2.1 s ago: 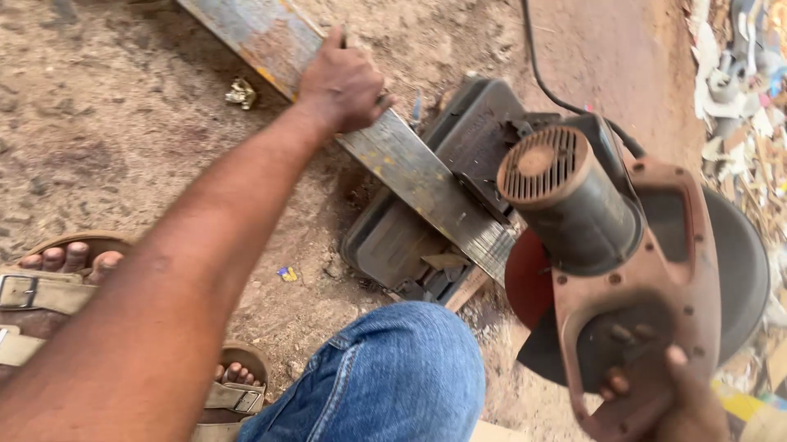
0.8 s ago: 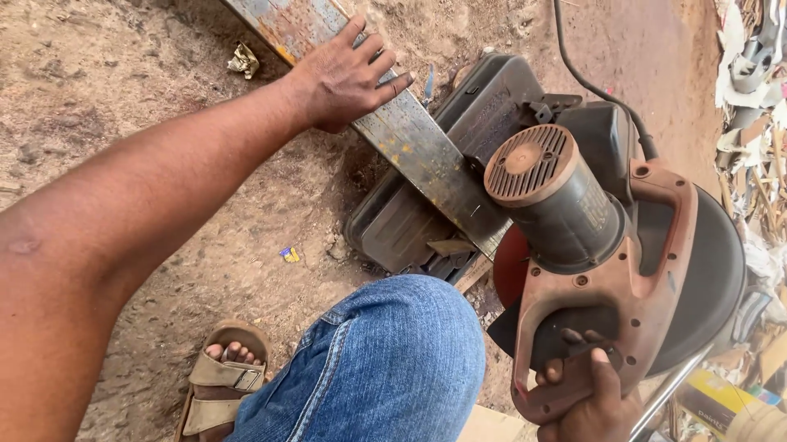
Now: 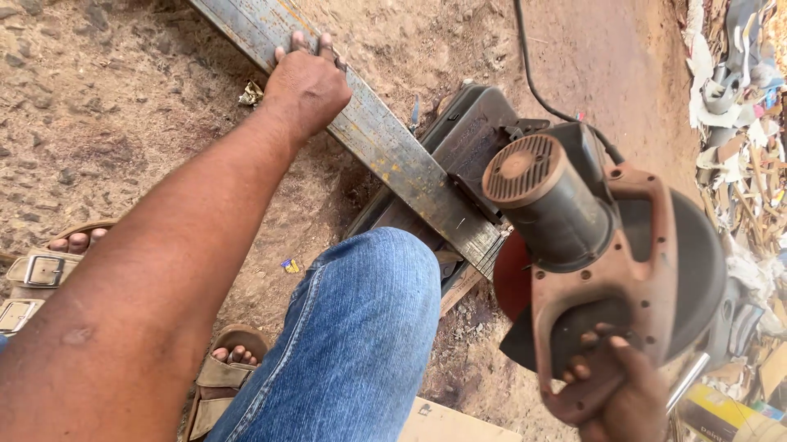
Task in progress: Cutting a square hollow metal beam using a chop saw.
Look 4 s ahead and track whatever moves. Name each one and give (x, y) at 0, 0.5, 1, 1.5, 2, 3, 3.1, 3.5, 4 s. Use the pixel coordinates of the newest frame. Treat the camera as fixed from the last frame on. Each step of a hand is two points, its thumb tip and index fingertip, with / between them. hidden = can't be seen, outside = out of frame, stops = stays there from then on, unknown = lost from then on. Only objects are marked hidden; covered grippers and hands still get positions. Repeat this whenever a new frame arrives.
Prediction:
square hollow metal beam: (359, 125) (354, 111) (276, 17) (285, 21) (272, 18) (353, 112) (357, 114) (361, 110) (339, 64)
chop saw: (584, 246) (555, 254) (553, 252) (562, 256) (560, 256) (556, 252) (552, 252) (550, 247) (607, 265)
left hand: (316, 92)/(328, 67) (317, 74)/(339, 60) (322, 78)/(347, 51) (329, 83)/(354, 50) (325, 79)/(349, 51) (330, 83)/(325, 74) (334, 84)/(333, 71) (333, 83)/(336, 68) (522, 102)/(525, 102)
right hand: (619, 343)/(604, 325) (549, 352)/(542, 340) (524, 351)/(523, 337) (529, 348)/(530, 333) (528, 347)/(529, 332) (535, 353)/(532, 337) (534, 351)/(532, 337) (528, 347)/(528, 331) (644, 357)/(615, 338)

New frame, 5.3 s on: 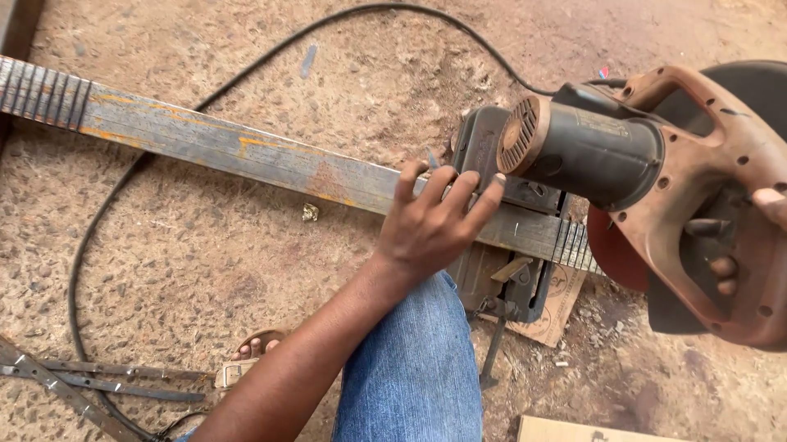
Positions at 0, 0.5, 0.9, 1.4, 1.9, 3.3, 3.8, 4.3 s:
square hollow metal beam: (326, 177) (328, 174) (326, 181) (349, 186) (418, 197) (388, 210) (321, 197) (322, 195)
chop saw: (646, 172) (651, 169) (657, 166) (667, 162) (580, 193) (487, 184) (568, 205) (574, 201)
left hand: (478, 193)/(487, 174) (421, 195)/(429, 193) (417, 192)/(418, 194) (397, 209)/(413, 180) (395, 189)/(405, 166) (388, 184)/(386, 167) (411, 178)/(385, 193) (412, 182)/(392, 185)

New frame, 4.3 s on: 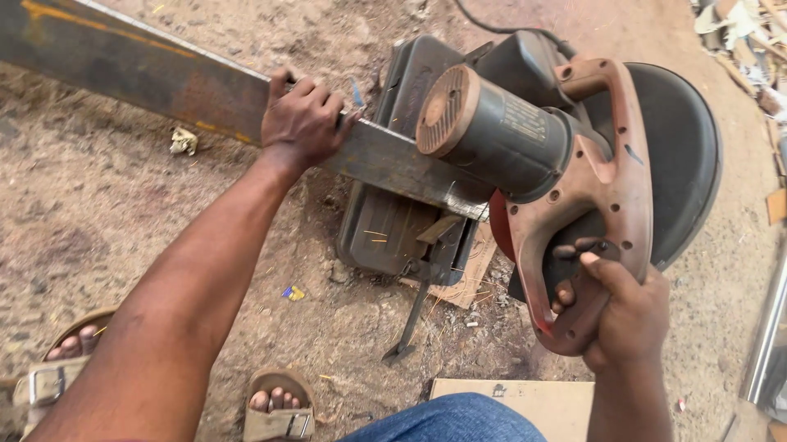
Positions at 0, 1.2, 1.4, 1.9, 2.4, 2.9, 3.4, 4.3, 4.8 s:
square hollow metal beam: (234, 104) (323, 91) (318, 117) (268, 111) (269, 107) (265, 110) (286, 96) (168, 38) (152, 36)
chop saw: (553, 166) (638, 111) (622, 130) (610, 130) (602, 125) (578, 139) (560, 158) (554, 137) (499, 181)
left hand: (358, 115)/(329, 113) (303, 128)/(338, 69) (301, 128)/(335, 82) (320, 151)/(355, 107) (321, 159)/(355, 112) (316, 154)/(354, 111) (338, 135)/(376, 95) (228, 84)/(227, 84) (211, 107)/(244, 72)
right hand: (597, 258)/(589, 245) outside/(725, 126) (760, 119)/(723, 129) (756, 106)/(729, 117) (748, 109)/(689, 129) (658, 169)/(639, 164) (600, 238)/(594, 223) (601, 229)/(592, 227) (512, 246)/(530, 230)

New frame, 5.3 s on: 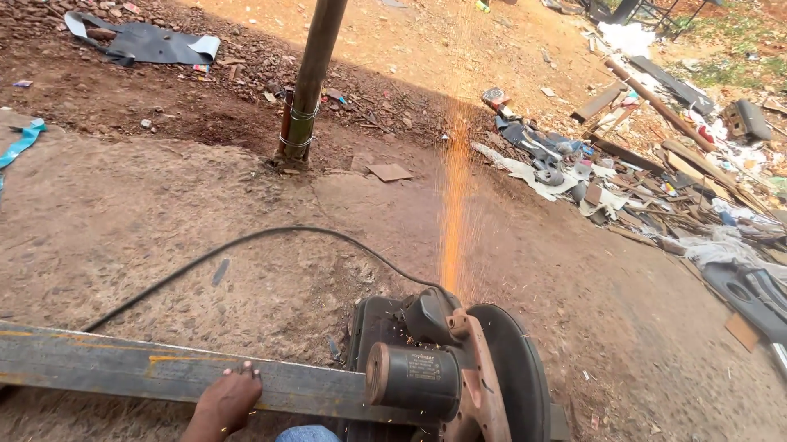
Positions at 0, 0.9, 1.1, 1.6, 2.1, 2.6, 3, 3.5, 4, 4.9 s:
square hollow metal beam: (209, 378) (179, 380) (180, 381) (181, 385) (186, 384) (193, 381) (229, 383) (233, 382) (238, 379) (233, 387)
chop saw: (457, 383) (430, 365) (428, 365) (429, 368) (430, 365) (432, 362) (437, 349) (421, 361) (429, 362) (457, 354)
left hand: (238, 396)/(252, 378) (231, 390)/(227, 391) (232, 393)/(230, 388) (231, 395)/(229, 391) (233, 393)/(234, 384) (240, 396)/(238, 391) (273, 383)/(270, 354) (269, 408)/(274, 367) (271, 415)/(271, 383) (299, 358)/(274, 381)
right hand: (460, 426)/(469, 410) outside/(465, 434) outside/(464, 433) outside/(463, 438) outside/(463, 439) outside/(468, 432) (486, 408)/(489, 402) (462, 437)/(463, 427) (472, 437)/(474, 425) (513, 435)/(507, 428)

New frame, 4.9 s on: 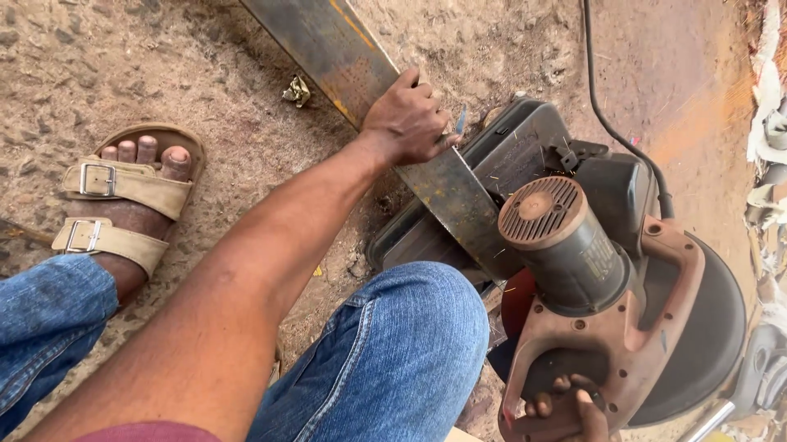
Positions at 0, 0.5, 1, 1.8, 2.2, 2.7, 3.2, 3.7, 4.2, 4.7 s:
square hollow metal beam: (366, 92) (366, 85) (387, 95) (397, 112) (426, 142) (426, 143) (431, 142) (404, 123) stops
chop saw: (596, 289) (619, 290) (673, 293) (624, 280) (619, 280) (615, 275) (616, 271) (649, 267) (636, 275) (597, 273)
left hand: (457, 136)/(410, 130) (453, 137)/(408, 131) (416, 129)/(442, 110) (384, 160)/(444, 113) (414, 137)/(453, 109) (387, 153)/(450, 111) (396, 132)/(447, 101) (363, 87)/(380, 52) (391, 98)/(421, 71) (385, 90)/(425, 65)
right hand: (586, 397)/(576, 380) (647, 402)/(626, 373) (755, 395)/(715, 361) (648, 389)/(623, 364) (627, 383)/(610, 362) (627, 380)/(611, 360) (622, 375)/(605, 355) (723, 378)/(702, 335) (680, 386)/(661, 358) (587, 380)/(585, 356)

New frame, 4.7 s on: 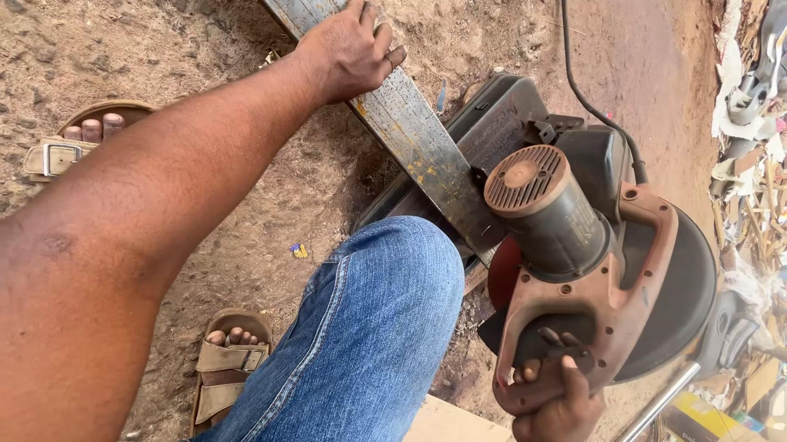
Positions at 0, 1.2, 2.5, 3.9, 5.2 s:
chop saw: (578, 255) (577, 262) (578, 259) (567, 251) (565, 246)
left hand: (362, 73)/(402, 47) (368, 83)/(403, 64) (370, 84)/(403, 59) (371, 79)/(403, 55) (377, 98)/(409, 58)
right hand: (569, 361)/(567, 338) (566, 361)/(561, 345) (558, 361)/(557, 342) (545, 350)/(546, 333) (552, 340)/(549, 324)

